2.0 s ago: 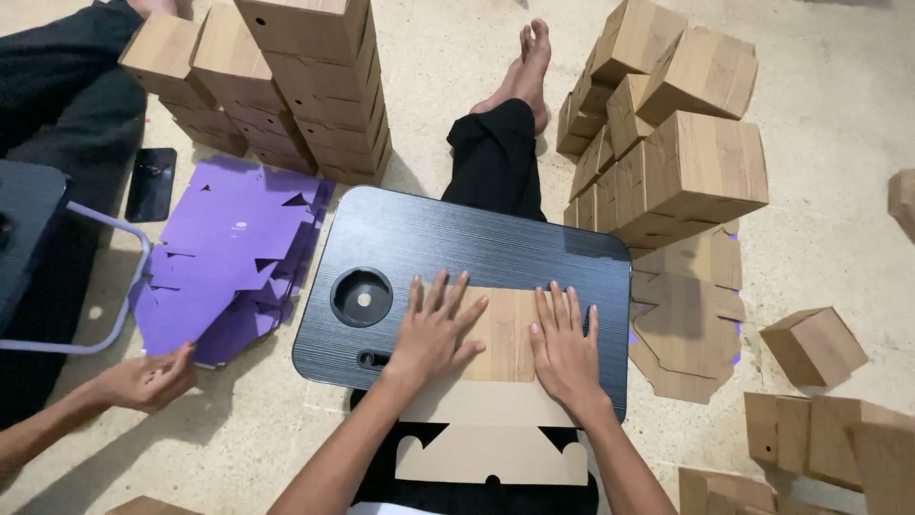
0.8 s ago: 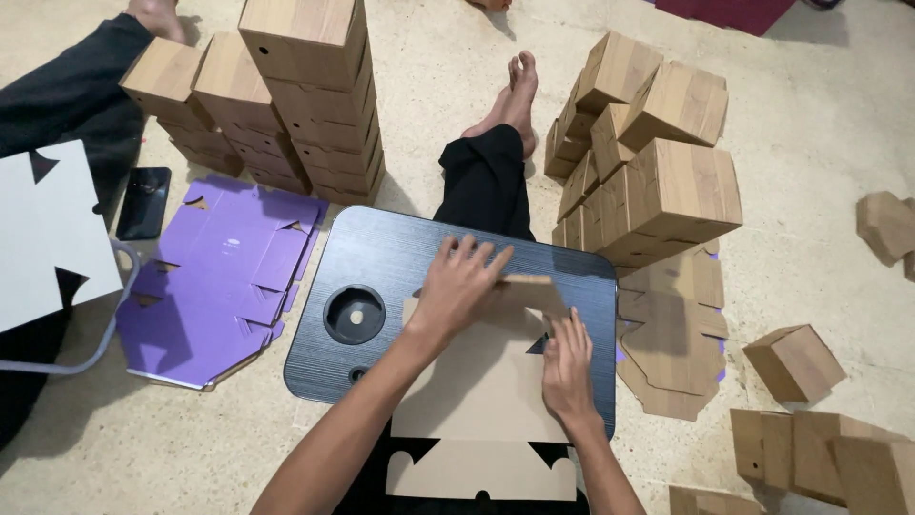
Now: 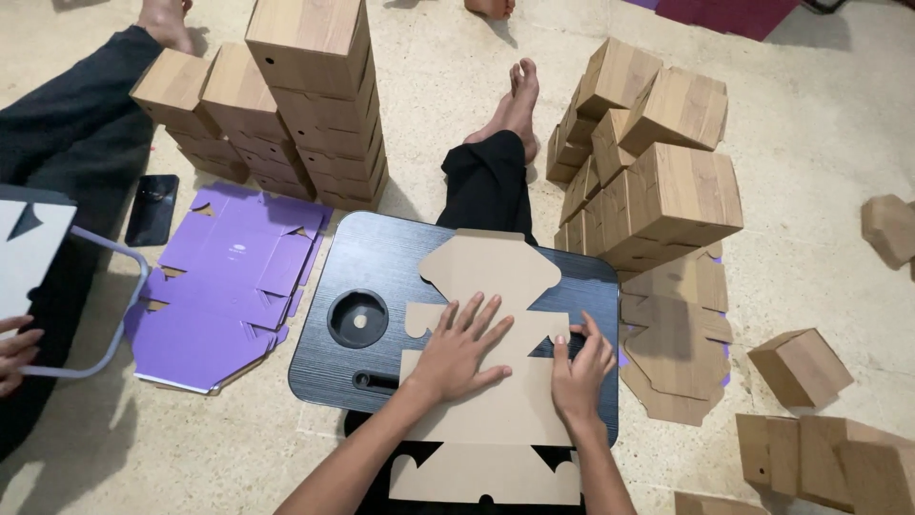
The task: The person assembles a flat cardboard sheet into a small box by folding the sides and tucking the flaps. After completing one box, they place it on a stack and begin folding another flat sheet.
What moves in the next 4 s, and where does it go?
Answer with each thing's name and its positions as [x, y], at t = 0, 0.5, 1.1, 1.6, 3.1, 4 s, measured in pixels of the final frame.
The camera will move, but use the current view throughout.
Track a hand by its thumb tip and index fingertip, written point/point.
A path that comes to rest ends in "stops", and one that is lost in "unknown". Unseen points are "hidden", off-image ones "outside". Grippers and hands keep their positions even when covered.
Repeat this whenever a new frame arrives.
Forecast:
left hand: [517, 371]/[513, 321] [505, 345]/[494, 293] [494, 349]/[510, 311] [491, 349]/[508, 313] [473, 343]/[476, 330] [477, 367]/[465, 341]
right hand: [562, 338]/[582, 315] [519, 353]/[517, 323] [499, 349]/[513, 311] [500, 363]/[515, 325] [497, 373]/[519, 331] [496, 373]/[499, 336]

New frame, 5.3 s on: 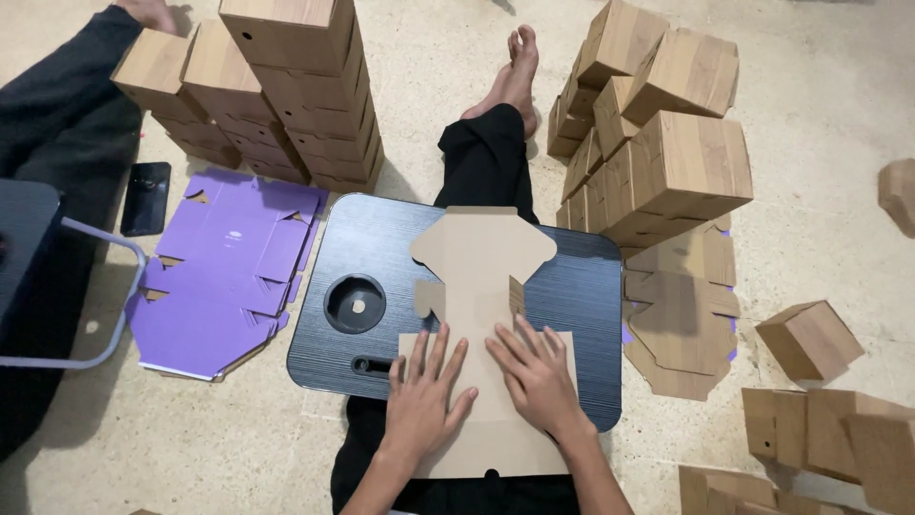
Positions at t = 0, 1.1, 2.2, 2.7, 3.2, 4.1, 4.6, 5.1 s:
flat brown die-cut cardboard box blank: [485, 340] [480, 321] [484, 311] stops
left hand: [475, 390]/[464, 339] [418, 339]/[403, 308] [472, 374]/[470, 317] [474, 366]/[473, 316] [471, 361]/[472, 315] [482, 363]/[476, 313] stops
right hand: [503, 368]/[487, 339] [505, 326]/[520, 288] [547, 354]/[579, 324] [557, 368]/[583, 340] [488, 392]/[498, 351] [470, 385]/[496, 337] [473, 361]/[496, 319] [474, 395]/[487, 347]

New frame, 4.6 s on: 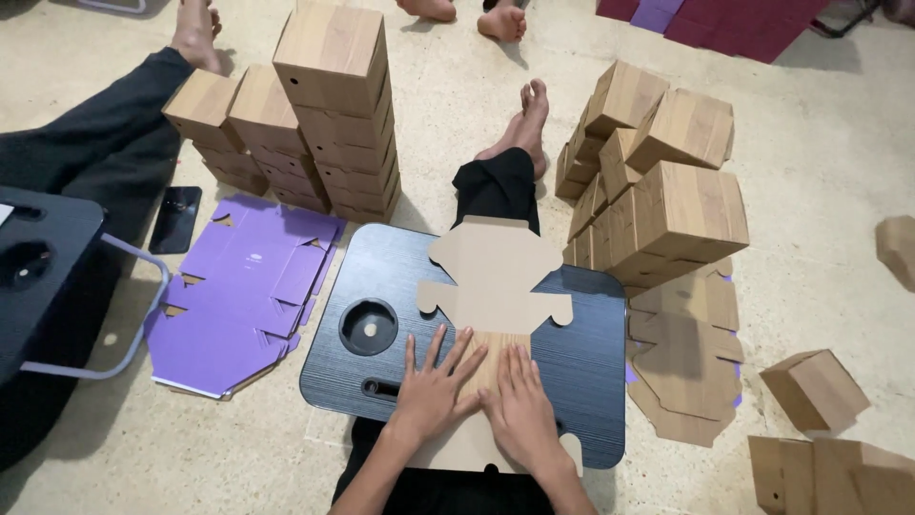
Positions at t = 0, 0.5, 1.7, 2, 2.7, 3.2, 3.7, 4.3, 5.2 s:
left hand: [490, 394]/[486, 342] [489, 393]/[485, 340] [419, 395]/[413, 365] [454, 419]/[449, 389] [481, 391]/[455, 371] [485, 380]/[493, 341] [491, 381]/[491, 339] [444, 374]/[445, 333] [467, 383]/[473, 342]
right hand: [480, 387]/[503, 348] [479, 422]/[494, 374] [498, 476]/[508, 402] [505, 458]/[497, 408] [508, 393]/[528, 401] [494, 388]/[496, 344] [489, 392]/[487, 350] [536, 382]/[533, 345] [533, 389]/[538, 348]

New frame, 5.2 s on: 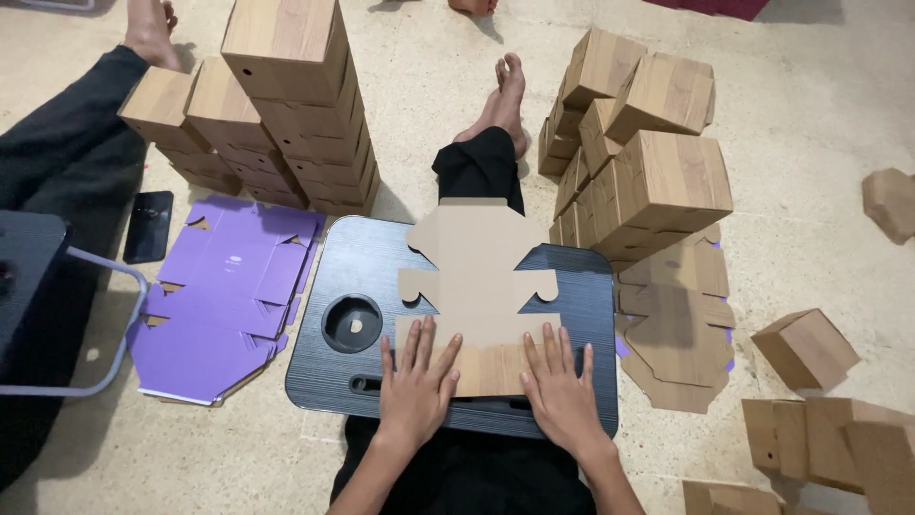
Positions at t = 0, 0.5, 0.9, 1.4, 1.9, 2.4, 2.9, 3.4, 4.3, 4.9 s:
flat brown die-cut cardboard box blank: [478, 312] [476, 313] [477, 313] [474, 312] [461, 345] [484, 359] [521, 363] [520, 353] stops
left hand: [456, 373]/[459, 332] [495, 382]/[495, 338] [434, 374]/[433, 331] [473, 387]/[463, 355] [465, 475]/[465, 440] [453, 482]/[460, 461] [392, 411]/[419, 391] [416, 395]/[405, 357] [418, 386]/[393, 341] [428, 370]/[397, 326]
right hand: [523, 374]/[526, 332] [498, 374]/[499, 331] [544, 371]/[547, 332] [547, 374]/[559, 337] [486, 472]/[485, 463] [523, 443]/[513, 433] [511, 437]/[470, 417] [467, 413]/[456, 393] [414, 391]/[419, 342] [424, 383]/[426, 331]

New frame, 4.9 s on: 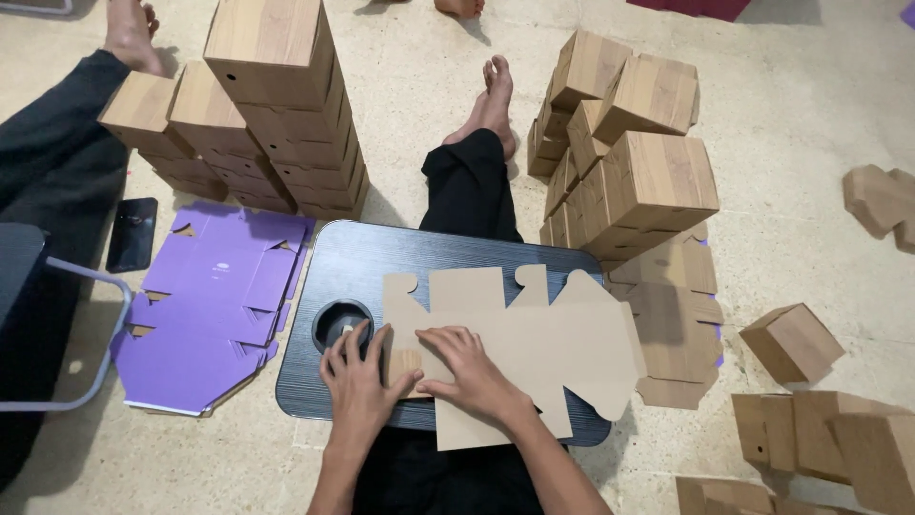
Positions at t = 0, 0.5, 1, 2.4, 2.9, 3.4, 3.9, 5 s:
left hand: [420, 374]/[387, 330] [387, 368]/[342, 325] [376, 351]/[355, 328] [437, 274]/[411, 256] [435, 270]/[409, 251] [442, 263]/[417, 260] [438, 258]/[417, 260] [408, 323]/[412, 301]
right hand: [415, 387]/[416, 334] [410, 376]/[420, 328] [414, 423]/[389, 381] [427, 354]/[420, 343] [428, 351]/[420, 342] [427, 353]/[420, 343] [429, 354]/[423, 345] [426, 349]/[421, 331]

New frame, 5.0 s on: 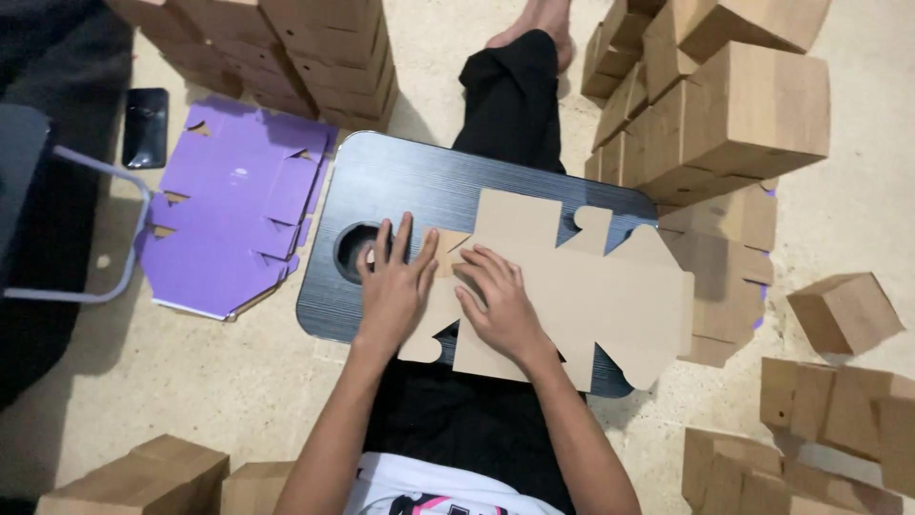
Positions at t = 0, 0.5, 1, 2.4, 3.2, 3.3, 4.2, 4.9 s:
flat brown die-cut cardboard box blank: [549, 290] [551, 289] [553, 289] [537, 270] [536, 265] [536, 263] [543, 270] [553, 270]
left hand: [436, 260]/[441, 237] [445, 276]/[448, 243] [462, 277]/[474, 243] [460, 287]/[461, 230] [481, 360]/[496, 312] [479, 355]/[491, 315] [501, 303]/[497, 295] [505, 306]/[496, 299]
right hand: [455, 290]/[450, 270] [467, 284]/[450, 273] [483, 283]/[461, 297] [594, 356]/[559, 328] [582, 337]/[562, 317] [586, 335]/[566, 315] [587, 321]/[588, 301] [558, 315]/[555, 297]

